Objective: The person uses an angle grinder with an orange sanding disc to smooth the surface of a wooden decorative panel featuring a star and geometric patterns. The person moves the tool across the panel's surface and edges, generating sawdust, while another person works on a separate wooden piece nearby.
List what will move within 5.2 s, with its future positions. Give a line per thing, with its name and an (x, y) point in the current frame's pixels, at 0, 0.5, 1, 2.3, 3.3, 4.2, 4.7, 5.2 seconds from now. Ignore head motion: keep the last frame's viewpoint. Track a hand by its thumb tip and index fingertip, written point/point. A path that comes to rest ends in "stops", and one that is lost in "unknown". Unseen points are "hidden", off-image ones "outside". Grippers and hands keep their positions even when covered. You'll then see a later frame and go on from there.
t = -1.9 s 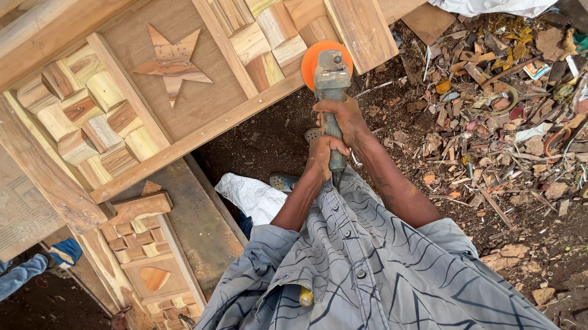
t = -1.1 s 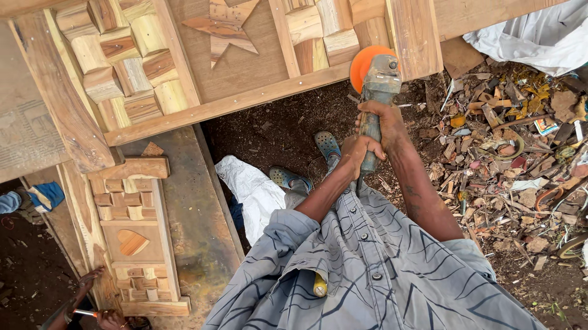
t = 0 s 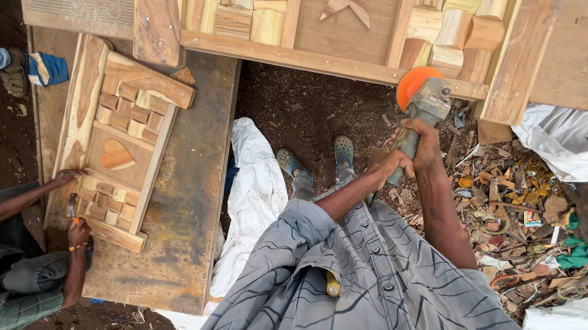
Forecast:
angle grinder with orange sanding disc: (420, 112) (293, 91) (234, 83) (336, 91) (216, 70) (283, 78) (203, 81) (206, 85)
left hand: (408, 168)/(404, 166) (310, 143)/(310, 145) (265, 129)/(266, 129) (342, 149)/(340, 148) (250, 116)/(254, 118) (303, 131)/(302, 130) (241, 121)/(243, 123) (243, 120)/(243, 122)
right hand: (408, 122)/(401, 121) (278, 105)/(282, 103) (219, 97)/(228, 95) (320, 101)/(325, 99) (205, 87)/(217, 88) (265, 89)/(271, 89) (189, 95)/(199, 94) (187, 95)/(197, 93)

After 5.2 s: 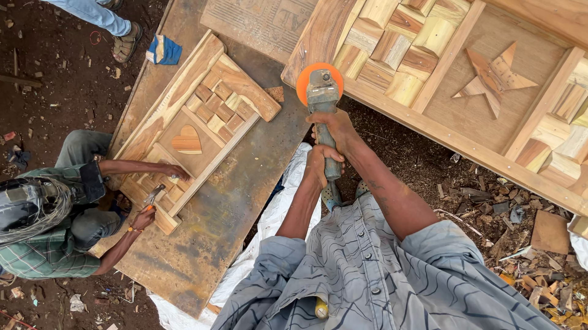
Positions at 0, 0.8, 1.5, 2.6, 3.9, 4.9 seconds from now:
angle grinder with orange sanding disc: (322, 110) (388, 139) (455, 162) (455, 167) (466, 185) (423, 240)
wooden decorative panel with star: (493, 79) (493, 79) (493, 79) (493, 79) (493, 79) (417, 104)
left hand: (338, 151)/(336, 152) (384, 190)/(383, 192) (430, 210)/(426, 208) (431, 210)/(429, 210) (430, 230)/(429, 228) (283, 21)/(275, 48)
right hand: (308, 115)/(312, 115) (374, 147)/(376, 145) (441, 165)/(435, 163) (442, 166)/(436, 165) (453, 190)/(447, 187) (412, 235)/(417, 229)

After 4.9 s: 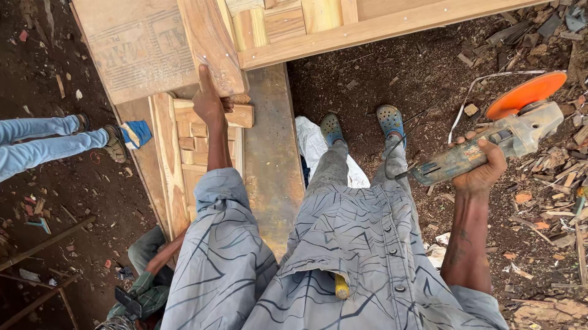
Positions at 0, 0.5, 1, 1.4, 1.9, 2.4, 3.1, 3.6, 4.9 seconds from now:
angle grinder with orange sanding disc: (501, 136) (478, 122) (555, 62) (504, 69) (535, 54) (563, 49) (571, 47) (573, 49) (471, 73)
wooden decorative panel with star: (377, 14) outside outside outside outside outside outside outside outside
left hand: (201, 65)/(219, 88) (199, 74)/(217, 99) (221, 64)/(217, 87) (224, 57)/(215, 93) (225, 58)/(213, 95) (189, 64)/(194, 87) (193, 60)/(196, 84) (191, 60)/(194, 85) (227, 70)/(223, 94)
right hand: (483, 140)/(484, 128) (460, 128)/(460, 115) (545, 62)/(545, 47) (484, 74)/(487, 59) (514, 64)/(515, 48) (546, 52)/(545, 37) (561, 46)/(557, 32) (564, 48)/(561, 33) (450, 82)/(454, 67)

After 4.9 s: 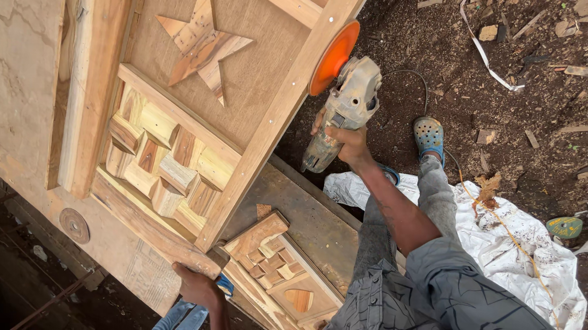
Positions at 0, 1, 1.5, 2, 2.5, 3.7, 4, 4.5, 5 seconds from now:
angle grinder with orange sanding disc: (345, 103) (313, 143) (359, 104) (306, 139) (273, 175) (262, 187) (263, 186) (308, 117) (269, 178)
wooden decorative panel with star: (202, 48) (217, 78) (266, 104) (255, 104) (237, 108) (221, 116) (220, 117) (231, 94) (235, 84)
left hand: (173, 263)/(196, 265) (176, 260)/(205, 262) (183, 252)/(209, 261) (190, 245)/(216, 247) (196, 234)/(219, 234) (200, 230)/(223, 228) (196, 234)/(222, 229) (194, 234)/(221, 233) (193, 236)/(222, 238)
right hand: (329, 133)/(325, 112) (303, 172)/(300, 153) (344, 141)/(345, 114) (306, 161)/(296, 140) (280, 185)/(269, 168) (269, 199)/(259, 185) (270, 197)/(261, 183) (313, 134)/(309, 114) (284, 180)/(270, 166)

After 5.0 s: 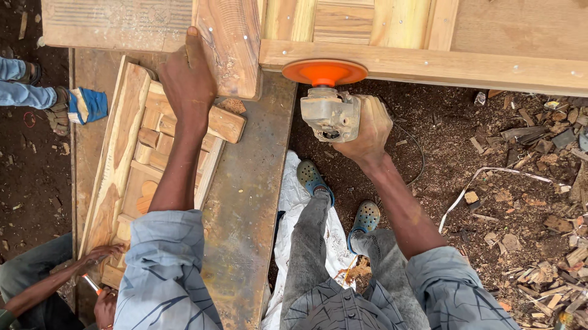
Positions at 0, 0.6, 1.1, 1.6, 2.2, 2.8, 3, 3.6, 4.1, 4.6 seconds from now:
angle grinder with orange sanding disc: (329, 105) (515, 137) (546, 144) outside outside outside (560, 123) outside (505, 137) (581, 234)
wooden decorative panel with star: (459, 27) (470, 29) outside outside outside outside outside outside outside outside
left hand: (193, 28)/(202, 73) (171, 15)/(174, 51) (179, 5)/(189, 40) outside/(174, 5) outside outside outside/(186, 8) outside/(183, 32) (188, 3)/(190, 43) (187, 24)/(192, 58)
right hand: (331, 122)/(352, 102) (485, 138)/(517, 122) (516, 146)/(550, 131) (560, 155)/outside outside outside (512, 139)/(537, 123) (583, 156)/outside (471, 146)/(510, 131) (550, 240)/(562, 220)

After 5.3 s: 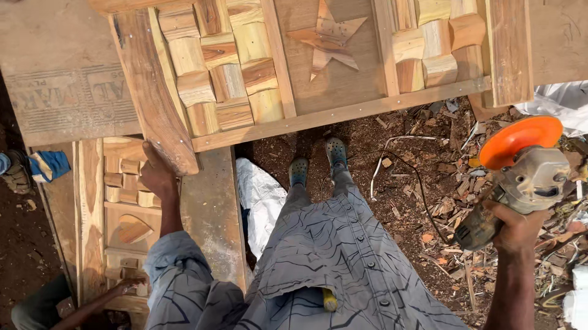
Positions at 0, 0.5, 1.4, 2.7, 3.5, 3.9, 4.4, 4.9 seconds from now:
angle grinder with orange sanding disc: (519, 182) (349, 117) (336, 34) (396, 136) (449, 87) (448, 96) (446, 78) (446, 24)
wooden decorative panel with star: (328, 41) (364, 48) stops
left hand: (145, 142)/(160, 159) (379, 179)/(368, 163) (385, 79)/(374, 74) (461, 186)/(450, 178) (489, 149)/(481, 143) (488, 155)/(482, 151) (484, 140)/(481, 138) (483, 84)/(475, 86)
right hand: (490, 204)/(503, 186) (346, 139)/(348, 131) (332, 53)/(334, 49) (404, 160)/(404, 154) (446, 107)/(445, 107) (446, 117)/(445, 117) (445, 98)/(444, 97) (438, 43)/(438, 46)

